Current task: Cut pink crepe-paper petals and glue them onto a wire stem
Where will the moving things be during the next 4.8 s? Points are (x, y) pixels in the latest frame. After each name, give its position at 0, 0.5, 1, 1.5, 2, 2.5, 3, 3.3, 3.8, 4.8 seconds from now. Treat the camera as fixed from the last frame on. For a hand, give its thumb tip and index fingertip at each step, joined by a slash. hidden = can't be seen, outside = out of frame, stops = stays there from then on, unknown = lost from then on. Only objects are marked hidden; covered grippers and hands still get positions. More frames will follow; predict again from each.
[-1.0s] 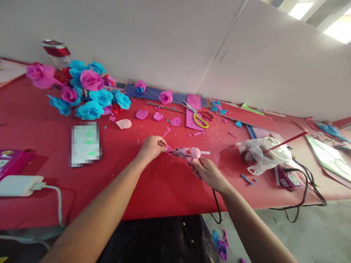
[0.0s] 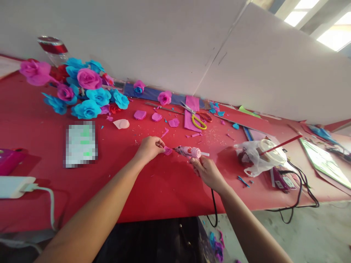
pink hot glue gun: (190, 153) (187, 157) (198, 153) (206, 148) (214, 149) stops
wire stem with pink tip: (161, 138) (161, 139) (161, 138) (157, 136) (161, 138) (155, 132) (158, 127) (169, 121) (179, 123) (180, 122)
pink crepe-paper petal: (168, 151) (168, 151) (167, 151) (166, 150) (166, 151) (163, 147) (186, 115) (184, 119) (191, 118) (190, 119)
left hand: (164, 150)/(164, 148) (165, 150)/(164, 148) (165, 150)/(164, 148) (163, 144)/(162, 144) (165, 148)/(163, 149) (165, 143)/(161, 142) (161, 125)/(161, 127) (173, 122)/(171, 122) (184, 123)/(179, 123) (183, 124)/(183, 121)
right hand: (191, 157)/(196, 168) (186, 164)/(194, 175) (197, 159)/(201, 166) (206, 147)/(202, 141) (171, 146)/(169, 145) (166, 141)/(162, 141) (192, 114)/(190, 113) (190, 118)/(187, 121) (199, 118)/(194, 121) (198, 117)/(196, 116)

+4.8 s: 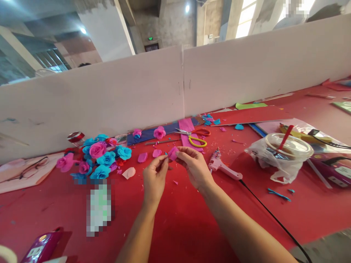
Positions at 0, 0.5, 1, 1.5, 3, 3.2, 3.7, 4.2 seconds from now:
wire stem with pink tip: (167, 159) (167, 161) (170, 162) (173, 165) (165, 163) (160, 164) (159, 173) (164, 182)
pink crepe-paper petal: (173, 153) (174, 154) (174, 156) (175, 155) (169, 154) (158, 152) (155, 154) (155, 156)
left hand: (169, 160)/(170, 156) (171, 158)/(173, 157) (173, 158)/(173, 158) (173, 165)/(173, 162) (168, 159)/(166, 158) (161, 157)/(158, 156) (158, 160)/(156, 160) (156, 162)/(157, 162)
right hand: (176, 152)/(176, 149) (176, 151)/(175, 155) (175, 154)/(176, 155) (174, 155)/(174, 158) (170, 160)/(171, 160) (165, 165)/(167, 161) (156, 173)/(156, 174) (155, 175)/(156, 179)

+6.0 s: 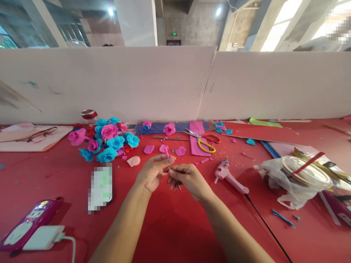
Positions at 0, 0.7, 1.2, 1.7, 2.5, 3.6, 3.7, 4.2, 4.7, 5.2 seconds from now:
wire stem with pink tip: (173, 172) (170, 170) (171, 168) (182, 176) (183, 168) (183, 167) (183, 167) (185, 166) (185, 167) (184, 169)
pink crepe-paper petal: (167, 153) (166, 155) (165, 153) (178, 157) (182, 155) (182, 154) (182, 154) (183, 154) (185, 154) (182, 157)
left hand: (175, 159)/(172, 159) (173, 159)/(164, 163) (171, 158)/(169, 159) (185, 163)/(182, 163) (187, 167)/(188, 168) (187, 168)/(187, 169) (188, 168)/(188, 168) (187, 167)/(188, 168) (190, 167)/(191, 166) (189, 170)/(189, 170)
right hand: (168, 170)/(166, 177) (167, 169)/(166, 169) (170, 166)/(169, 168) (176, 161)/(176, 162) (181, 157)/(179, 162) (181, 157)/(180, 162) (182, 157)/(180, 162) (184, 154)/(179, 160) (184, 157)/(181, 162) (183, 157)/(181, 162)

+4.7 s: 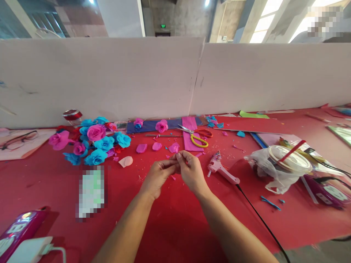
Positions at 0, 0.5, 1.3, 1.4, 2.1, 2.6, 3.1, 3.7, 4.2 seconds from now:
wire stem with pink tip: (178, 164) (176, 166) (174, 175) (174, 178) (168, 173) (176, 170) (177, 179) (179, 187) (182, 196)
pink crepe-paper petal: (177, 151) (174, 154) (172, 151) (172, 153) (163, 158) (172, 152) (172, 152) (168, 155) (170, 155)
left hand: (182, 164)/(184, 162) (181, 166)/(181, 167) (179, 163)/(177, 164) (179, 162)/(177, 165) (152, 147)/(156, 151) (109, 219)/(104, 202) (109, 212)/(100, 201) (151, 181)/(150, 171) (110, 210)/(102, 200)
right hand: (176, 154)/(173, 160) (175, 154)/(173, 159) (170, 155)/(170, 159) (169, 157)/(171, 159) (161, 165)/(163, 170) (170, 157)/(169, 161) (171, 156)/(169, 161) (168, 159)/(166, 164) (170, 160)/(167, 164)

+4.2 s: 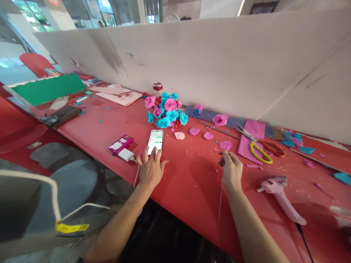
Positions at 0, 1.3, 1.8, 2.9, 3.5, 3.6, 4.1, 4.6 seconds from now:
wire stem with pink tip: (222, 186) (210, 161) (211, 162) (208, 171) (210, 170) (211, 170) (206, 173) (193, 163)
pink crepe-paper petal: (227, 148) (210, 149) (210, 146) (211, 141) (209, 143) (210, 143) (202, 138) (194, 135)
left hand: (166, 160)/(162, 151) (213, 149)/(213, 152) (211, 148)/(211, 149) (211, 149)/(211, 148) (211, 151)/(211, 153) (210, 151)/(212, 154) (204, 143)/(204, 144) (195, 138)/(195, 139)
right hand: (224, 152)/(219, 154) (211, 153)/(210, 158) (210, 152)/(210, 156) (209, 152)/(205, 158) (207, 158)/(208, 161) (207, 157)/(208, 162) (204, 156)/(203, 161) (192, 168)/(191, 170)

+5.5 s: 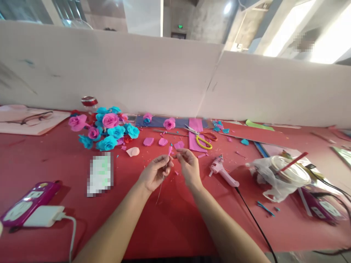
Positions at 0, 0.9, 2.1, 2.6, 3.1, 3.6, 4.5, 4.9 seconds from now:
wire stem with pink tip: (163, 175) (167, 174) (157, 174) (148, 163) (148, 161) (170, 168) (177, 169) (177, 169)
pink crepe-paper petal: (170, 150) (173, 152) (163, 148) (149, 142) (150, 139) (177, 154) (183, 157) (182, 157)
pink crepe-paper petal: (179, 145) (179, 145) (179, 145) (177, 145) (176, 146) (180, 170) stops
left hand: (169, 158)/(171, 159) (171, 162)/(171, 162) (163, 157)/(163, 155) (151, 154)/(151, 152) (152, 151)/(152, 148) (174, 165)/(174, 163) (180, 168)/(178, 167) (179, 169)/(176, 168)
right hand: (178, 154)/(176, 151) (174, 156)/(173, 159) (188, 156)/(183, 151) (177, 147)/(179, 146) (180, 143)/(180, 144) (182, 157)/(179, 156) (186, 160)/(184, 159) (182, 161)/(183, 162)

